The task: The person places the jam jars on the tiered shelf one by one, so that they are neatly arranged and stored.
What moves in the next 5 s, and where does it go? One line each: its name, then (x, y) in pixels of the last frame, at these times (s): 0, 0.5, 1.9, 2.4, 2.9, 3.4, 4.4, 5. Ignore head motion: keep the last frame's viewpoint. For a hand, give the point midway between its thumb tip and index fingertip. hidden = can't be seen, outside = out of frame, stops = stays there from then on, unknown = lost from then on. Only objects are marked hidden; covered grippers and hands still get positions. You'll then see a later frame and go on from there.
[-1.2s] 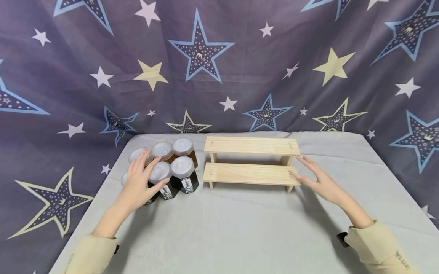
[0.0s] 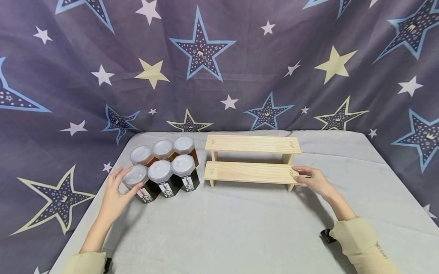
dark jam jar with pink label: (141, 183) (141, 183) (139, 185) (132, 182) (125, 169) (145, 153) (214, 140) (244, 136)
left hand: (131, 176) (133, 179) (133, 178) (125, 173) (118, 159) (138, 143) (210, 129) (240, 125)

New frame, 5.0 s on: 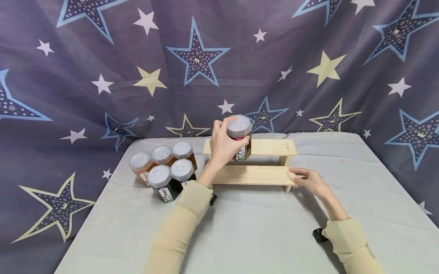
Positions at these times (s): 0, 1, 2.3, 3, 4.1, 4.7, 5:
dark jam jar with pink label: (239, 138) (271, 131) (276, 132) stops
left hand: (236, 127) (268, 121) (271, 123) (253, 133) (202, 158) (175, 169) (165, 173)

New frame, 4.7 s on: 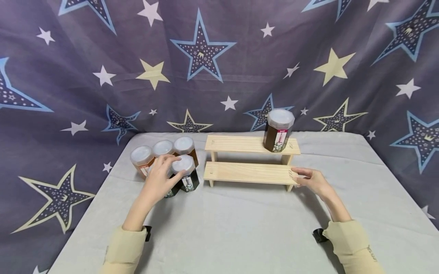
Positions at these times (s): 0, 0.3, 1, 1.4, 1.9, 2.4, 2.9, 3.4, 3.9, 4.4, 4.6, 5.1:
dark jam jar with white label: (168, 186) (168, 186) (168, 186) (168, 186) (168, 186) (165, 179) (165, 179) (162, 179) (156, 175) (156, 167) (155, 162) (160, 152)
left hand: (176, 165) (166, 169) (158, 173) (156, 174) (158, 175) (158, 174) (158, 173) (154, 172) (148, 167) (146, 159) (144, 155) (148, 144)

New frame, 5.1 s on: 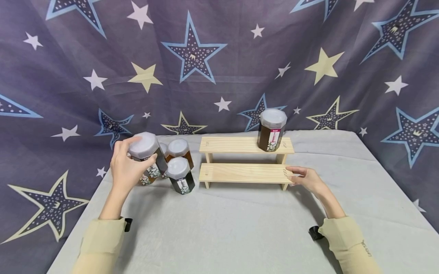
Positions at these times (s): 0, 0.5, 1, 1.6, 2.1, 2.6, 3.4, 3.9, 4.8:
dark jam jar with white label: (149, 155) (157, 148) (172, 143) (194, 140) (214, 137) (227, 134) (242, 130) (246, 130) (247, 130)
left hand: (141, 147) (150, 140) (166, 135) (188, 131) (209, 127) (222, 123) (237, 120) (242, 121) (244, 122)

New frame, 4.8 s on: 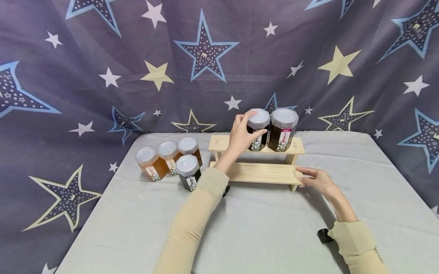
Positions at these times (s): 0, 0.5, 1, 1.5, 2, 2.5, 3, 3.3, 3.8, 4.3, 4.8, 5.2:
left hand: (255, 121) (248, 121) (240, 130) (228, 139) (210, 147) (194, 155) (188, 160) (187, 162) (184, 163) stops

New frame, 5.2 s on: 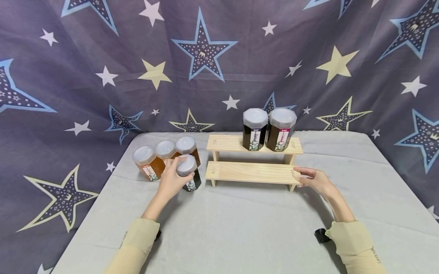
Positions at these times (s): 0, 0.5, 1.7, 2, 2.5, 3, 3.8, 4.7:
dark jam jar with white label: (189, 173) (188, 173) (185, 171) (186, 167) (192, 159) (198, 152) (210, 140) (223, 132)
left hand: (184, 165) (184, 165) (181, 161) (181, 158) (185, 150) (192, 143) (205, 130) (219, 120)

